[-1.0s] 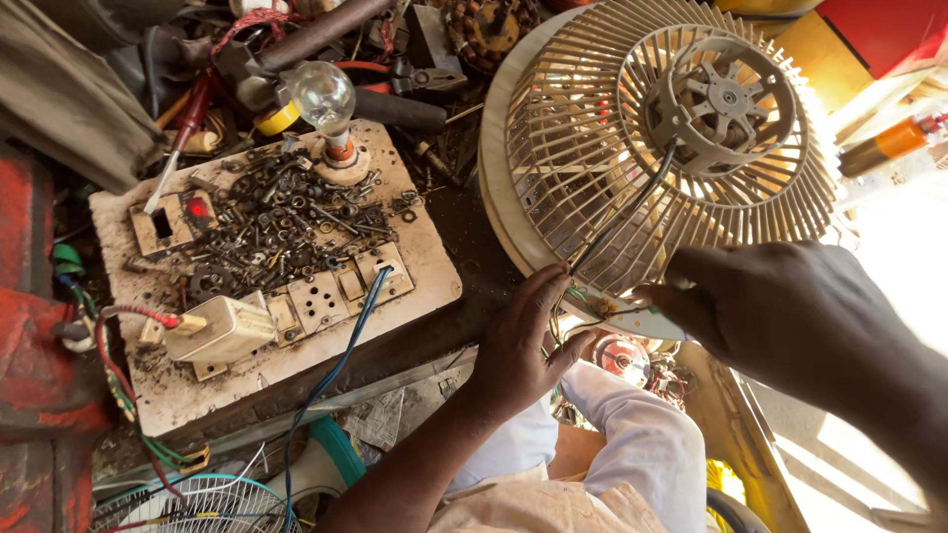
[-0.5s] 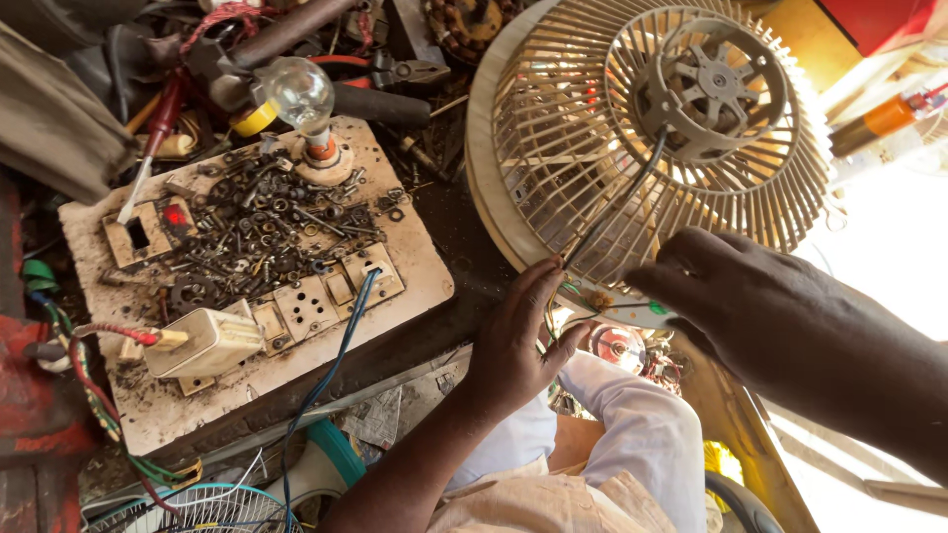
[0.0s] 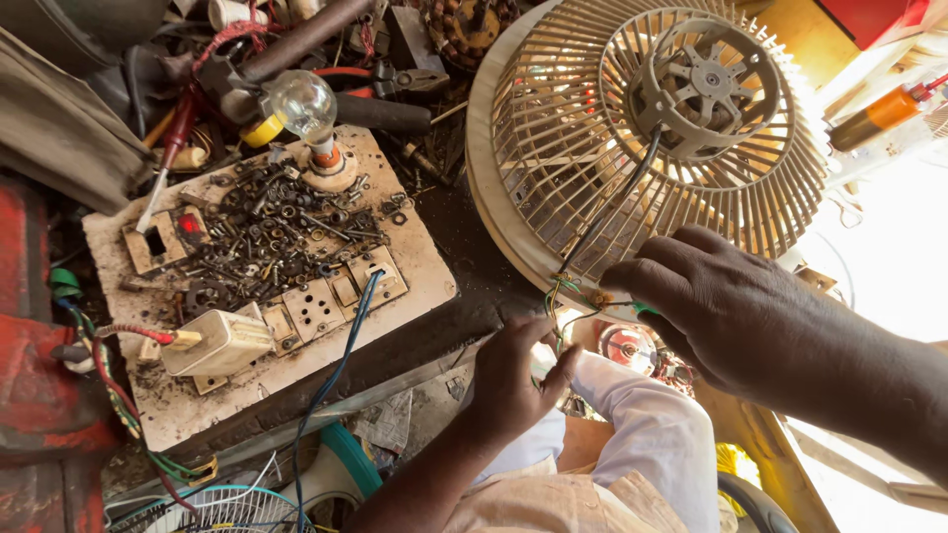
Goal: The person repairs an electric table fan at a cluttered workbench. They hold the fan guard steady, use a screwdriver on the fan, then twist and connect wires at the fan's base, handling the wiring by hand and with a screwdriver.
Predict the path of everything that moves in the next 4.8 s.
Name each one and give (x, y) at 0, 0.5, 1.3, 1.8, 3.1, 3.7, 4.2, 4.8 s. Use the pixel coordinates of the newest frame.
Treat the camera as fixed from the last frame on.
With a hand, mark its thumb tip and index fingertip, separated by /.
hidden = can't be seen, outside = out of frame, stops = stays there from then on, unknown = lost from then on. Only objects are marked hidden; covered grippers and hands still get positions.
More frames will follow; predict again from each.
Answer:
green-handled screwdriver: (643, 306) (731, 303) (571, 392) (580, 367) (585, 377) (574, 345) (561, 382) (579, 377)
bundle of thin multicoloured fan wires: (558, 311) (558, 314) (551, 320) (553, 314) (539, 316) (532, 314) (535, 314) (526, 318)
left hand: (579, 354)/(556, 328) (565, 353)/(550, 330) (556, 342)/(534, 296) (541, 350)/(546, 328) (529, 339)/(540, 336) (525, 339)/(538, 336) (524, 338)/(535, 332) (533, 343)/(515, 303)
right hand: (631, 331)/(602, 277) (718, 327)/(739, 253) (570, 392)/(562, 363) (575, 362)/(567, 329) (558, 355)/(566, 337) (550, 338)/(538, 344) (547, 359)/(552, 339) (551, 367)/(562, 352)

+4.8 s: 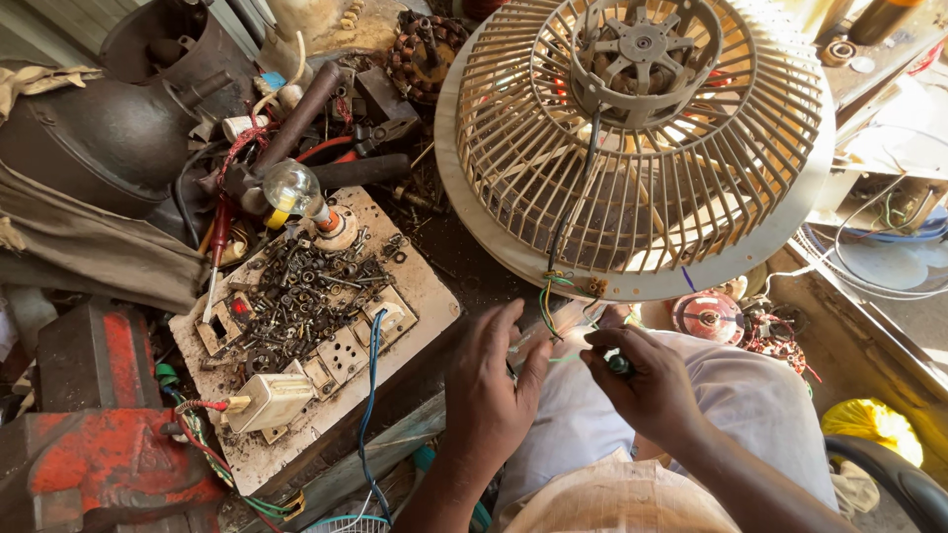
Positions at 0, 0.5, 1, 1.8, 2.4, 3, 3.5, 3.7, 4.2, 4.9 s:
green-handled screwdriver: (618, 363) (627, 376) (618, 386) (617, 390) (608, 347) (609, 342) (612, 343) (620, 344) (613, 355) (632, 352)
bundle of thin multicoloured fan wires: (551, 315) (568, 318) (576, 317) (587, 312) (584, 315) (586, 319) (578, 324) (575, 323) (554, 320) (556, 317)
left hand: (547, 341)/(523, 306) (567, 299)/(561, 291) (560, 312)/(558, 303) (579, 317)/(577, 303) (582, 327)/(583, 307) (594, 336)/(577, 306) (585, 345)/(586, 310) (575, 335)/(580, 305) (533, 324)/(535, 304) (573, 359)/(540, 310)
right hand: (586, 359)/(594, 342) (599, 373)/(603, 360) (592, 386)/(594, 372) (591, 391)/(594, 379) (579, 344)/(586, 324) (583, 342)/(585, 332) (583, 342)/(585, 333) (588, 341)/(594, 333) (595, 337)/(592, 313) (599, 338)/(605, 324)

